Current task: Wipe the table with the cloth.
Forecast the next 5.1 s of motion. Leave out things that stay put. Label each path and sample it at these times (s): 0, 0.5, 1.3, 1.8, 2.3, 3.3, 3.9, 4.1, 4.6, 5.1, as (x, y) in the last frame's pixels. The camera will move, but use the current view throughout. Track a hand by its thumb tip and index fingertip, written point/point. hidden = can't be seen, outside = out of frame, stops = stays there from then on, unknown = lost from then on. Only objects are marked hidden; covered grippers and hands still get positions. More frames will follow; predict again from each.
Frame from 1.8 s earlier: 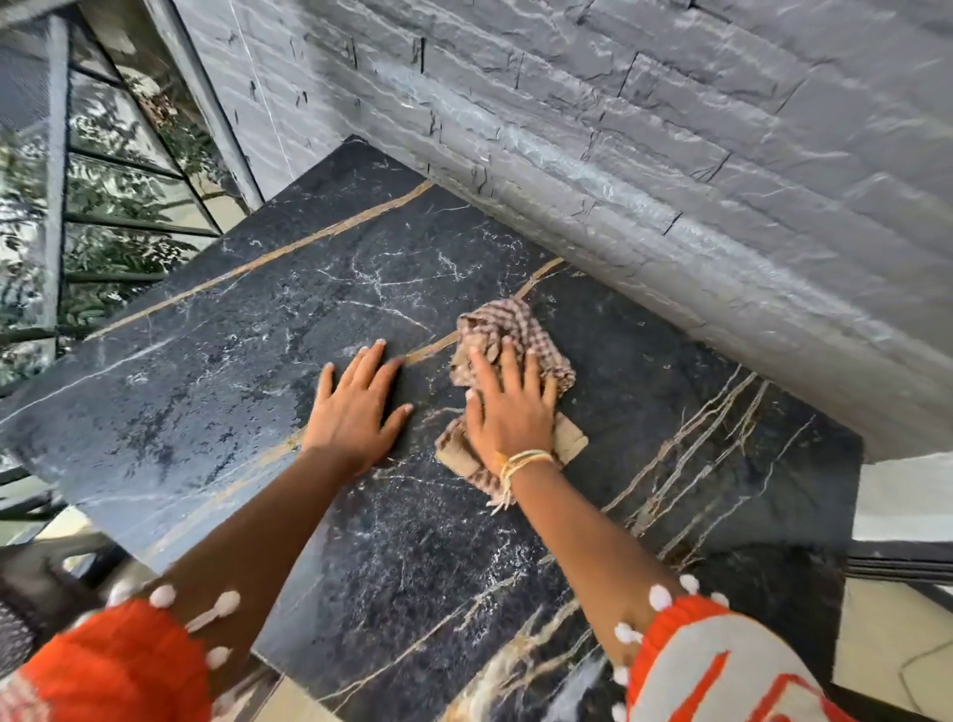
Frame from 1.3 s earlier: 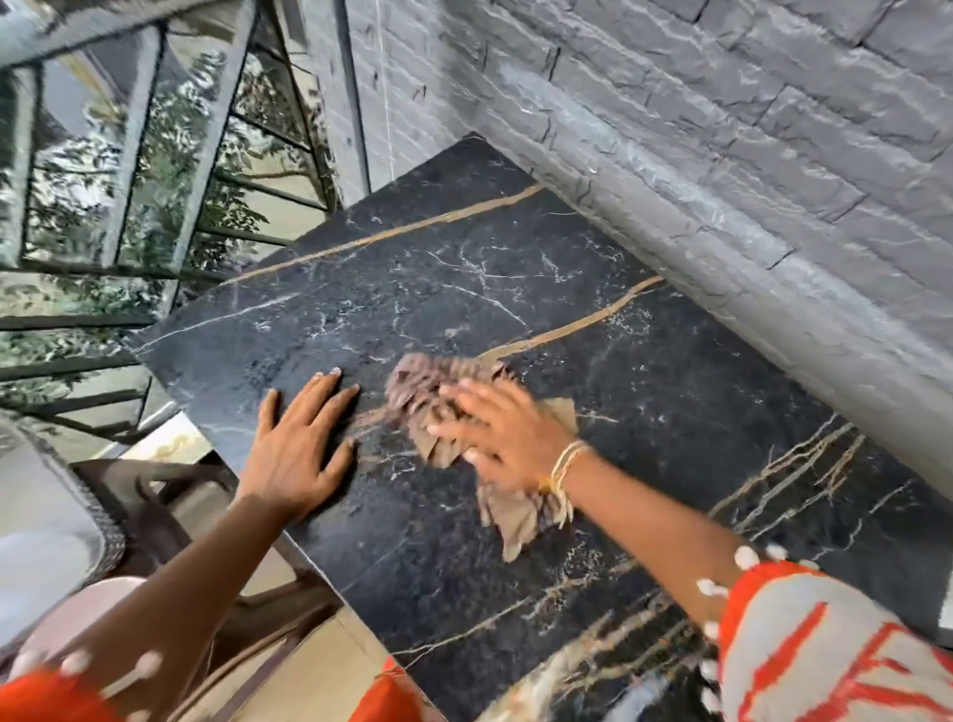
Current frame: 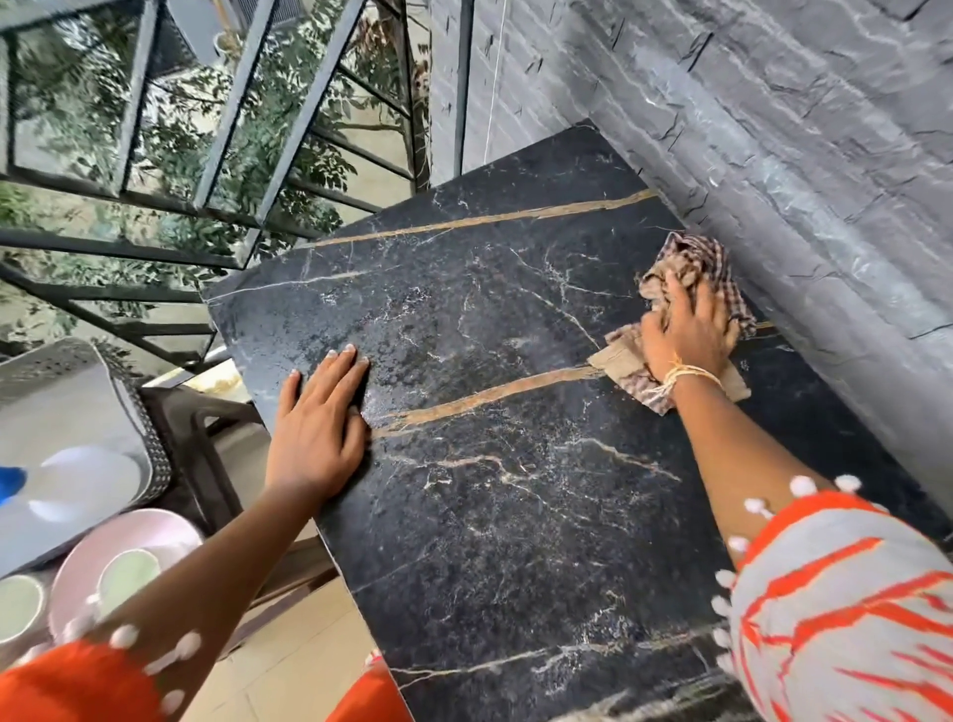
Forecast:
brown checkered cloth: (679, 316) (481, 428) (246, 714) outside outside outside outside outside outside outside
white spray bottle with blue nozzle: (69, 484) (69, 484) (69, 484) (69, 484) (49, 470) outside outside outside outside outside
left hand: (353, 411)/(362, 359) (353, 416)/(360, 378) (208, 671)/(280, 693) outside/(22, 577) outside outside outside outside outside outside
right hand: (657, 317)/(673, 279) (442, 450)/(444, 393) (258, 676)/(248, 683) outside/(33, 564) outside/(28, 465) outside outside outside outside outside

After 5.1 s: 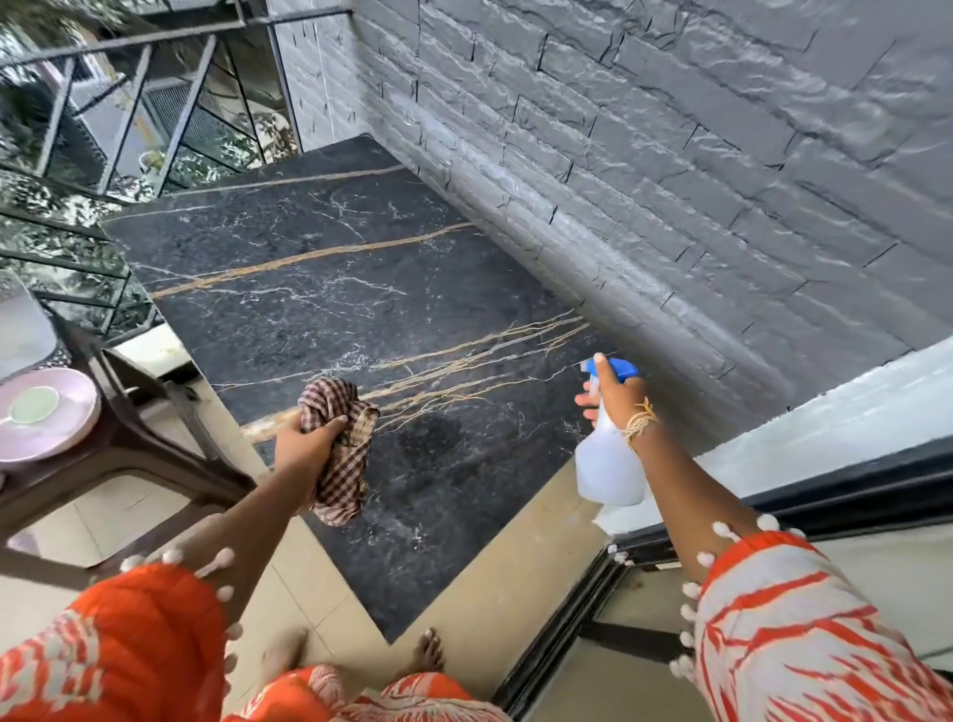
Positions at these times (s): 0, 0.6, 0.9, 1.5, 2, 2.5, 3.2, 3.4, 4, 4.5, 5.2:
brown checkered cloth: (340, 448) (368, 433) (363, 433) (259, 474) (196, 520) (243, 534) (159, 543) (75, 527) outside outside outside
white spray bottle with blue nozzle: (609, 438) (651, 428) (628, 431) (484, 457) (451, 563) (492, 658) (380, 557) (292, 497) (2, 362) outside outside
left hand: (345, 413)/(325, 414) (373, 402)/(354, 403) (366, 402)/(347, 404) (261, 441)/(252, 441) (201, 484)/(194, 478) (246, 496)/(240, 484) (151, 510)/(147, 498) (64, 492)/(63, 481) outside outside outside
right hand: (600, 356)/(584, 377) (660, 350)/(645, 373) (621, 354)/(610, 378) (449, 373)/(449, 394) (389, 482)/(394, 508) (461, 551)/(451, 571) (325, 471)/(314, 492) (208, 437)/(223, 437) outside outside outside

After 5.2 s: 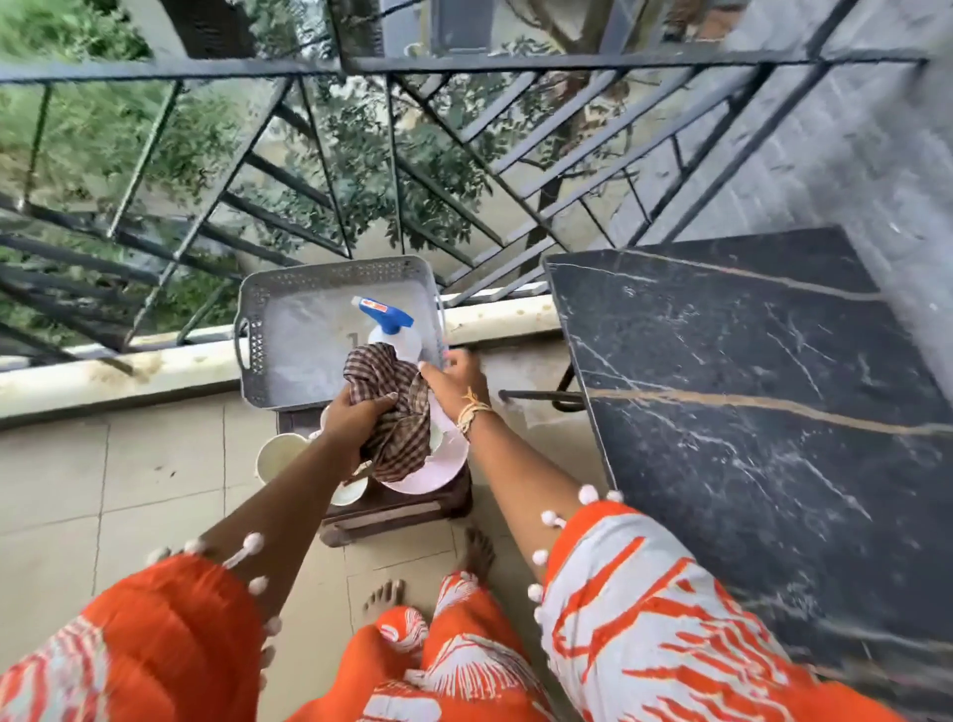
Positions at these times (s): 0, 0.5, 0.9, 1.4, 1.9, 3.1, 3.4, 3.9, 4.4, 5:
brown checkered cloth: (392, 409) (594, 523) (773, 614) (808, 592) (906, 586) (859, 582) (915, 537) (874, 537) outside (787, 642)
left hand: (405, 402)/(394, 392) (619, 540)/(611, 510) (777, 616)/(777, 598) (741, 540)/(745, 517) (709, 508)/(726, 466) (803, 516)/(812, 474) (802, 515)/(816, 474) (802, 517)/(802, 473) (800, 516)/(817, 474) (796, 508)/(812, 474)
right hand: (422, 371)/(436, 375) (613, 512)/(630, 529) (815, 604)/(815, 612) (770, 602)/(779, 560) (863, 555)/(887, 539) (822, 607)/(815, 556) (900, 543)/(899, 502) (838, 550)/(836, 504) outside (771, 680)/(762, 616)

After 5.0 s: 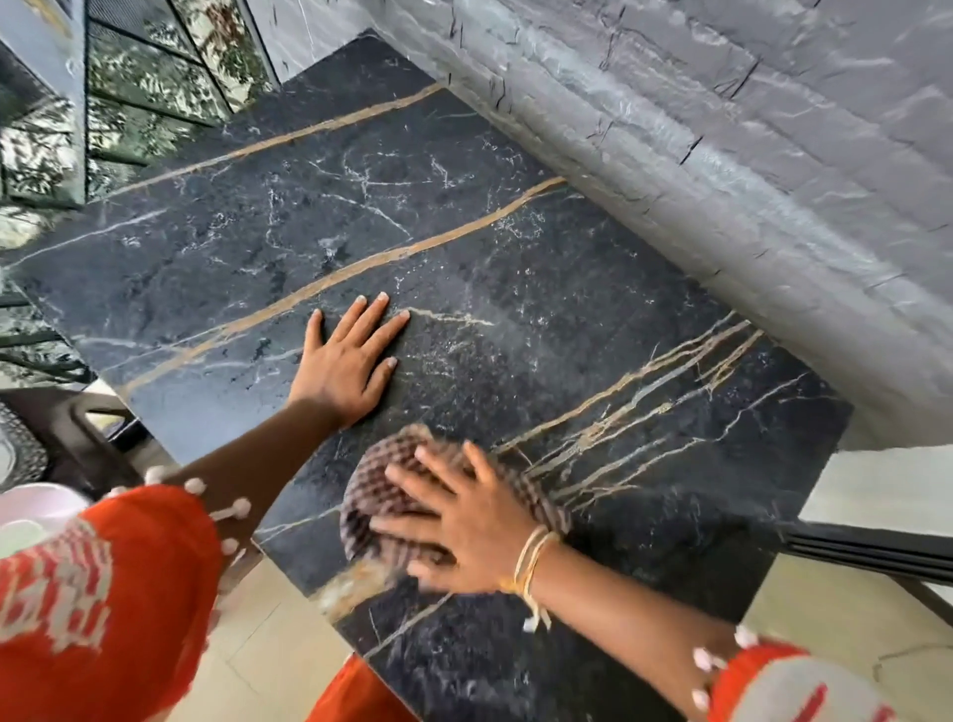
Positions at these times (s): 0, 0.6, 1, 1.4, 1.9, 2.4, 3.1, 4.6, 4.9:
brown checkered cloth: (432, 500) (617, 356) (372, 552) (524, 350) (360, 517) (717, 381) (641, 447) (779, 450) (668, 571)
left hand: (393, 364)/(400, 318) (352, 418)/(352, 374) (248, 472)/(222, 429) (244, 478)/(219, 436) (230, 478)/(218, 442) (409, 529)/(377, 472) (498, 527)/(465, 469) (522, 554)/(471, 467) (512, 555)/(472, 473)
right hand: (425, 550)/(394, 496) (557, 366)/(568, 329) (362, 613)/(327, 561) (474, 362)/(491, 322) (331, 574)/(314, 520) (667, 389)/(688, 360) (639, 497)/(617, 445) (725, 464)/(742, 426) (617, 590)/(635, 533)

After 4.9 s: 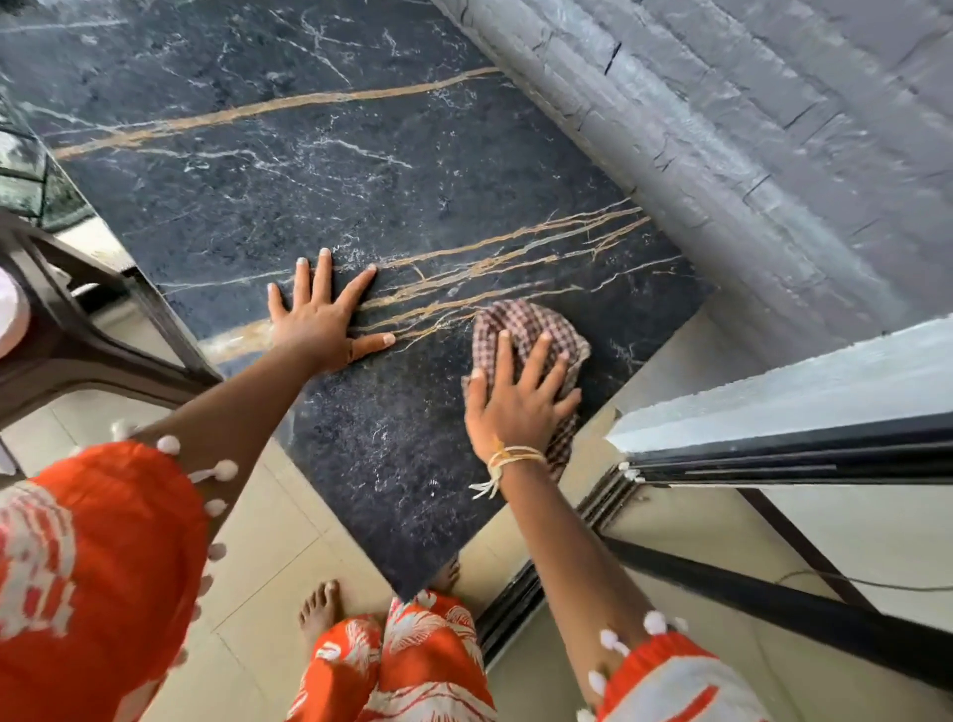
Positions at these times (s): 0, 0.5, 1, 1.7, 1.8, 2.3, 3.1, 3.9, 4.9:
brown checkered cloth: (527, 369) (419, 425) (305, 346) (345, 347) (313, 341) (452, 474) (436, 361) (514, 252) (602, 214)
left hand: (393, 337)/(370, 268) (260, 360)/(259, 300) (241, 378)/(251, 306) (246, 380)/(250, 306) (245, 381)/(249, 307) (238, 380)/(249, 313) (246, 313)/(263, 257) (371, 295)/(374, 228) (461, 287)/(459, 215)
right hand: (479, 375)/(506, 342) (400, 443)/(409, 393) (257, 371)/(286, 327) (285, 364)/(324, 327) (260, 367)/(293, 322) (403, 453)/(457, 447) (398, 355)/(449, 349) (492, 257)/(520, 245) (577, 215)/(600, 205)

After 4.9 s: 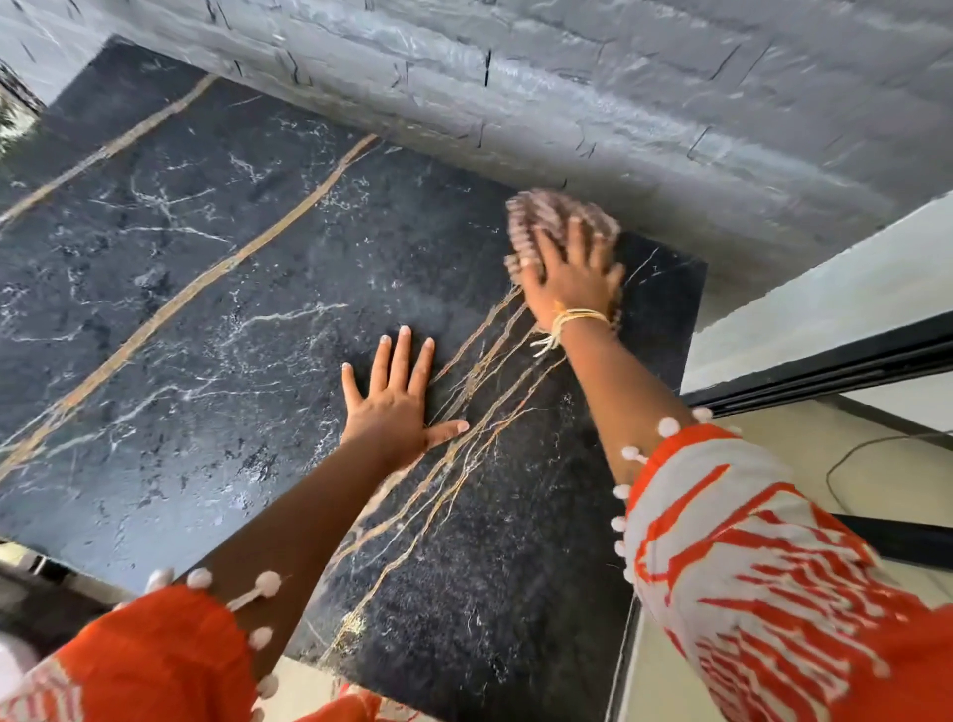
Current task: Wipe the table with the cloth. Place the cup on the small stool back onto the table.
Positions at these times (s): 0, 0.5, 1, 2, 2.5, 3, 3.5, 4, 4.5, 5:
brown checkered cloth: (561, 250) (658, 347) (441, 477) outside outside outside outside outside stops
left hand: (467, 418)/(424, 337) (466, 418)/(425, 338) (354, 542)/(360, 478) outside outside outside outside outside outside outside
right hand: (538, 265)/(552, 238) (606, 339)/(645, 325) (394, 504)/(414, 458) outside outside outside outside outside outside outside

